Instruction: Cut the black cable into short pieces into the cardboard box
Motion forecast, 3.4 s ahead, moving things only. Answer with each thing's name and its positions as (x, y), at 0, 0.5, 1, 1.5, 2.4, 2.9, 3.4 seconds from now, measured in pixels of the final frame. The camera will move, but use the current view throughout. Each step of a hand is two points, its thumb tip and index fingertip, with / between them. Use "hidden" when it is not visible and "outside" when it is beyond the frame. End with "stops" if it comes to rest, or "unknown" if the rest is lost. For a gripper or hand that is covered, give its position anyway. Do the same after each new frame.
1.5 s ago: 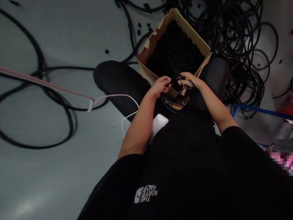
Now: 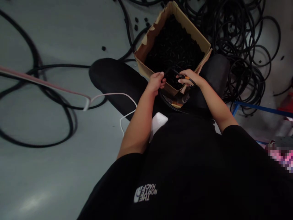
long black cable: (161, 95) (165, 95) (165, 95) (165, 95) (162, 96) (162, 98) (167, 87)
left hand: (169, 69)/(162, 76) (175, 76)/(168, 77) (177, 75)/(166, 75) (175, 73)/(167, 74) (176, 70)/(171, 78) (177, 71)/(173, 81) (169, 63)/(162, 69)
right hand: (178, 81)/(176, 79) (175, 82)/(176, 79) (172, 81)/(176, 79) (174, 79)/(175, 79) (178, 82)/(176, 80) (177, 83)/(177, 82) (175, 84)/(178, 82)

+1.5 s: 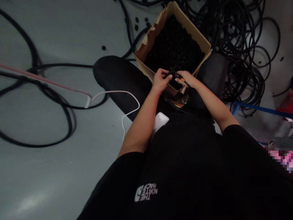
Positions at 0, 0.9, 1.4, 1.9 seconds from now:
long black cable: (165, 95) (162, 96) (162, 97) (167, 87)
left hand: (176, 73)/(167, 74) (176, 69)/(171, 78) (177, 71)/(173, 81) (170, 63)/(162, 68)

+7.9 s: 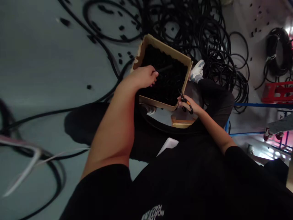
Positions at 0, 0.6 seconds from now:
black scissors with orange-trimmed handles: (184, 100) (181, 94)
long black cable: (147, 108) (149, 127)
right hand: (177, 103)/(178, 100) (170, 95)/(172, 93)

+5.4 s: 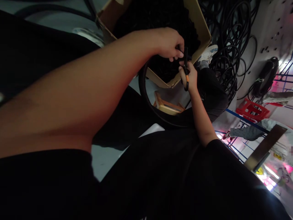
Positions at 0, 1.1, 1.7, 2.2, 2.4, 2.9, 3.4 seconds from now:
black scissors with orange-trimmed handles: hidden (188, 70) (171, 92) (179, 93) (179, 94) (180, 91) (194, 76)
long black cable: (143, 89) hidden (162, 54) (169, 45) (172, 47) (176, 51) (157, 74)

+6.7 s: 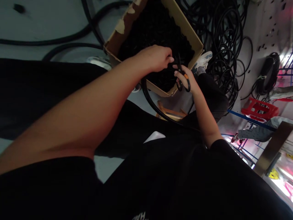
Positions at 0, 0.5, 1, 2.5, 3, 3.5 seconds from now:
black scissors with orange-trimmed handles: (182, 73) (184, 76) (186, 80) (176, 84) (179, 91) (177, 105)
long black cable: (145, 90) (145, 89) (152, 89) (156, 90) (154, 83) (150, 75)
left hand: (171, 59)/(171, 62) (165, 67)/(165, 64) (181, 64)/(179, 68) (167, 69)/(167, 63) unknown

